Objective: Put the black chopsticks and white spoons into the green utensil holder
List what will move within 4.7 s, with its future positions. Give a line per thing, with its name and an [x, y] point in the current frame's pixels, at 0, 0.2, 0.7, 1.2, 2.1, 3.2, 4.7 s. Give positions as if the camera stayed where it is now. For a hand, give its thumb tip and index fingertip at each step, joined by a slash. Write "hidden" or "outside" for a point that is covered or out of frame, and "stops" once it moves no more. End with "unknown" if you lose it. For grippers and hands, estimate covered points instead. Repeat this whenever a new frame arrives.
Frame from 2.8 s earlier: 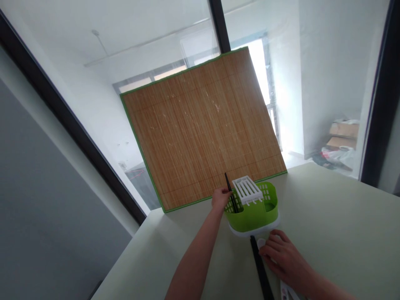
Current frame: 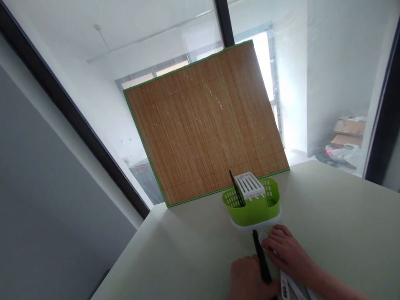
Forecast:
pair of black chopsticks: [261, 260] [255, 257] [253, 250] [252, 249] [249, 244] [212, 184] [235, 189]
pair of black chopsticks: [264, 260] [257, 257] [255, 249] [251, 256] [238, 272] stops
left hand: [272, 279]/[261, 272] [254, 271]/[251, 265] [245, 264]/[250, 264] [242, 263]/[247, 263] [253, 254]/[259, 254] [216, 189]/[215, 183] [231, 184]/[231, 185]
right hand: [268, 247]/[264, 251] [268, 247]/[265, 251] [268, 248]/[265, 252] [268, 248]/[265, 253] [261, 274]/[266, 276] [264, 263]/[261, 265] [265, 257]/[264, 263]

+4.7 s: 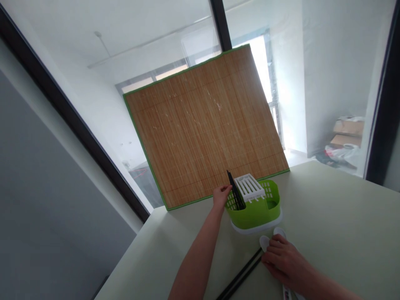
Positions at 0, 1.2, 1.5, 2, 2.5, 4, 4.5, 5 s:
pair of black chopsticks: [241, 275] [250, 268] [246, 258] [250, 234] [252, 244] [224, 188] [234, 191] [235, 191]
left hand: [231, 186]/[231, 187] [239, 281]/[242, 272] [236, 278]/[239, 276] [258, 250]/[258, 249] [255, 249]/[257, 246] [223, 183]/[221, 183] [234, 187]/[232, 191] [212, 199]/[210, 196]
right hand: [267, 261]/[266, 267] [268, 274]/[269, 279] [268, 281]/[267, 280] [263, 269]/[269, 275] [266, 272]/[271, 277] [269, 268]/[265, 264] [269, 267]/[268, 268] [273, 244]/[270, 248]

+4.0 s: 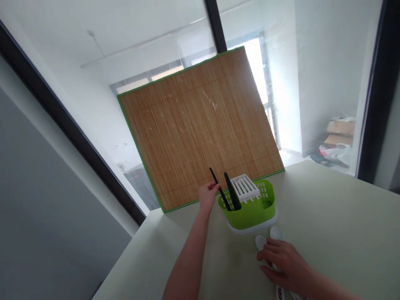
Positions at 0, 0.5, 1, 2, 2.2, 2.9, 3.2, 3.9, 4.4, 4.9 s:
pair of black chopsticks: [221, 189] [231, 192] stops
white spoon: [261, 243] [261, 243] [261, 243] [261, 253] [251, 248] [223, 191] [225, 195] stops
white spoon: [276, 235] [276, 235] [276, 235] [276, 235] [276, 235] [276, 235] [276, 235] [276, 235] [276, 235] [273, 259]
left hand: [219, 183]/[217, 183] [231, 188]/[229, 191] [208, 200]/[207, 197] [248, 230]/[249, 237] [241, 223]/[242, 228] [215, 176]/[214, 177] [221, 184]/[219, 187] [220, 191]/[217, 186] [262, 236]/[263, 231] [267, 232]/[268, 233]
right hand: [265, 267]/[261, 264] [265, 266]/[264, 268] [268, 244]/[266, 247] [272, 246]/[271, 250] [271, 246]/[274, 252] [271, 248]/[271, 253] [271, 248]/[272, 253] [271, 248]/[272, 253] [273, 242]/[271, 245] [273, 235]/[273, 237]

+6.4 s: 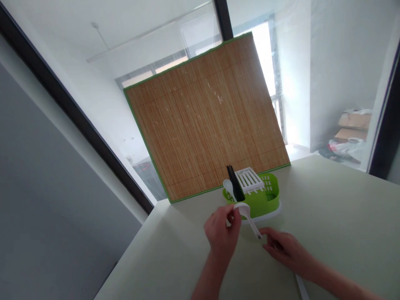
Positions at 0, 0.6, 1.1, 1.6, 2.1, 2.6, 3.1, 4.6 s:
white spoon: [249, 219] [229, 187] [229, 189] stops
white spoon: [303, 264] [303, 264] [303, 264] [303, 264] [287, 255] [269, 231] [259, 234] [268, 228]
left hand: [235, 211]/[236, 210] [222, 182]/[221, 184] [224, 186]/[220, 190] [251, 231]/[252, 244] [259, 238]/[260, 251] [277, 255]/[277, 253] [268, 247]/[271, 251] [246, 230]/[250, 223]
right hand: [265, 246]/[261, 241] [269, 237]/[262, 233] [271, 234]/[265, 234] [281, 226]/[281, 224] [281, 228]/[283, 233] [285, 224]/[277, 217] [267, 242]/[264, 243] [266, 243]/[263, 241]

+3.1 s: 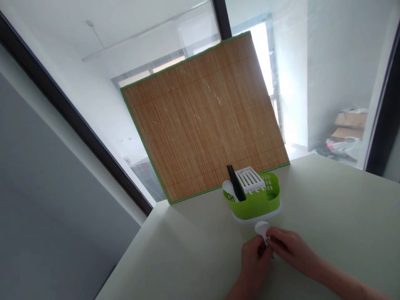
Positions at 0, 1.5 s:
left hand: [269, 246]/[272, 251] [248, 230]/[251, 223]

